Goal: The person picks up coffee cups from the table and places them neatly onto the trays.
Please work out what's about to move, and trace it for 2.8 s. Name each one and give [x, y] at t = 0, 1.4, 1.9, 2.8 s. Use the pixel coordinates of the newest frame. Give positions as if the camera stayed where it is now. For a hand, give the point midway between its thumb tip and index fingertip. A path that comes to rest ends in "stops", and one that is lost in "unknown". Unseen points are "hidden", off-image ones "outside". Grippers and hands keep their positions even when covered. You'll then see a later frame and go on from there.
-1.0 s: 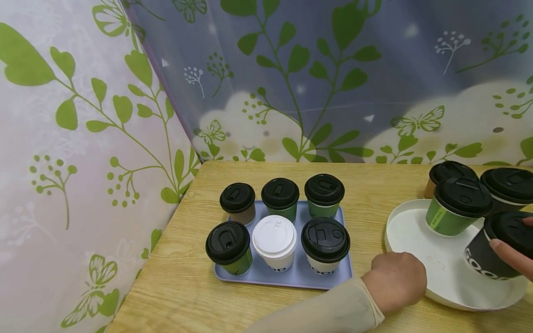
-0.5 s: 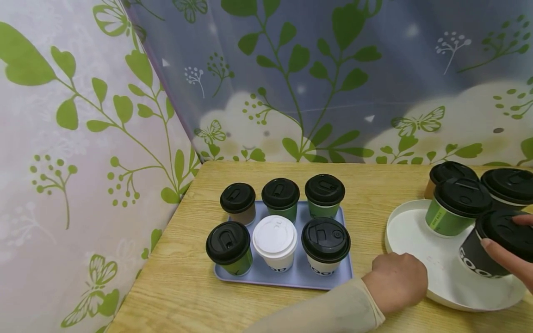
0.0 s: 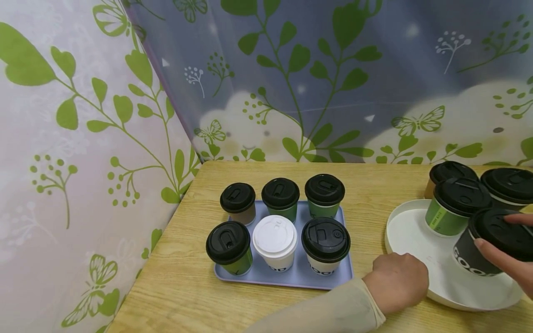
black coffee cup with white lettering and black lid: [488, 241] [461, 235] [448, 231] [430, 224]
right hand: [487, 220] [451, 219] [437, 216] [422, 214]

